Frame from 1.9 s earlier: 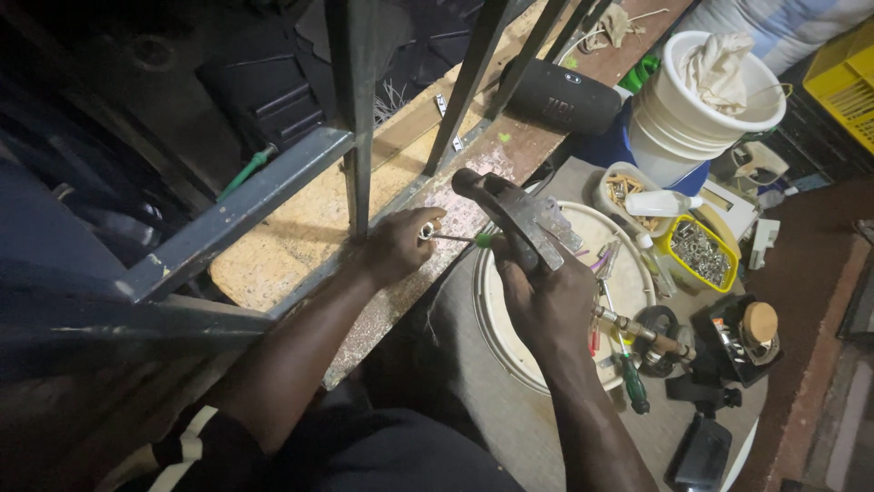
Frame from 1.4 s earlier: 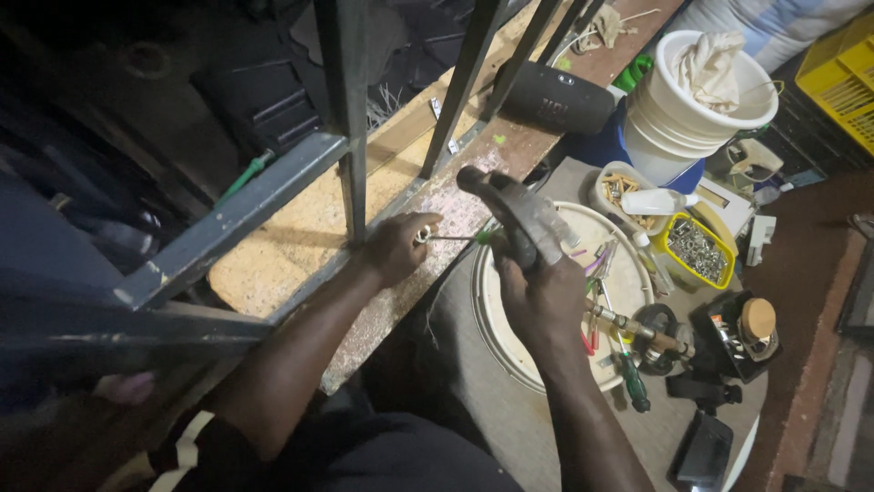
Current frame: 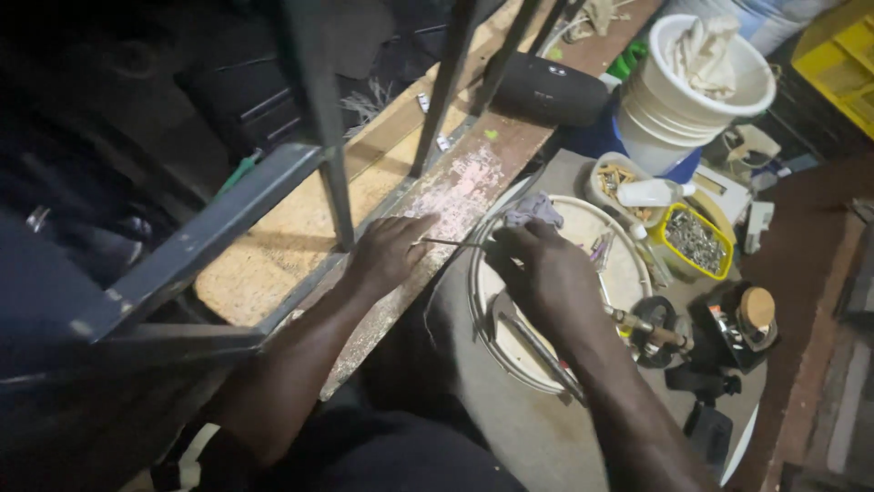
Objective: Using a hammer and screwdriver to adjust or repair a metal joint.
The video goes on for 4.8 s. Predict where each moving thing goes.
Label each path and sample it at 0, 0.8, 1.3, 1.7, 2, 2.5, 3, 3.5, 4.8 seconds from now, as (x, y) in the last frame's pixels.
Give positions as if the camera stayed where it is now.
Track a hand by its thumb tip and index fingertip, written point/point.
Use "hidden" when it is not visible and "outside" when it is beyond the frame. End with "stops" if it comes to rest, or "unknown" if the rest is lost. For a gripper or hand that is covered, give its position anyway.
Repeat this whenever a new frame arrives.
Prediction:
green-handled screwdriver: (472, 245) (473, 267) (467, 268) (464, 272) (464, 272) (456, 293) (458, 293) (459, 288) (477, 290)
left hand: (429, 248)/(435, 214) (416, 251)/(431, 239) (416, 250)/(426, 229) (417, 250)/(423, 228) (420, 250)/(423, 227) (420, 247)/(421, 225) (421, 247)/(422, 225) (422, 251)/(426, 233) (427, 252)/(423, 233)
right hand: (487, 259)/(492, 239) (501, 293)/(484, 265) (491, 287)/(481, 270) (490, 295)/(472, 271) (483, 295)/(473, 281) (468, 326)/(463, 299) (471, 324)/(466, 296) (473, 322)/(468, 293) (492, 329)/(488, 297)

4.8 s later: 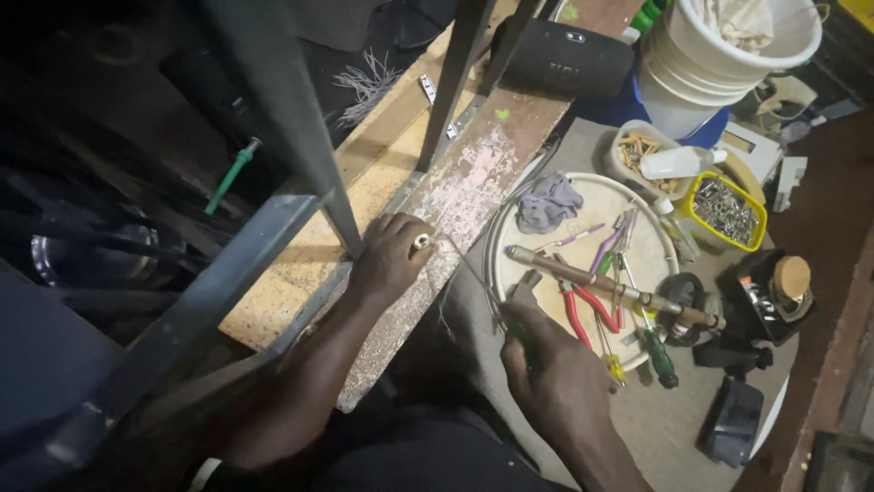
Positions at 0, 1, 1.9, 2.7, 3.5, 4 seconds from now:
green-handled screwdriver: (492, 298) (482, 263) (478, 259) (447, 235) hidden hidden
left hand: (435, 250)/(429, 230) (434, 245)/(434, 220) (432, 243)/(434, 212) (429, 247)/(430, 223) (484, 254)/(473, 202) (487, 245)/(474, 202)
right hand: (511, 341)/(504, 304) (503, 279)/(498, 276) (497, 276)/(489, 270) (464, 229)/(476, 231) (458, 237)/(472, 219) (450, 211)/(464, 199)

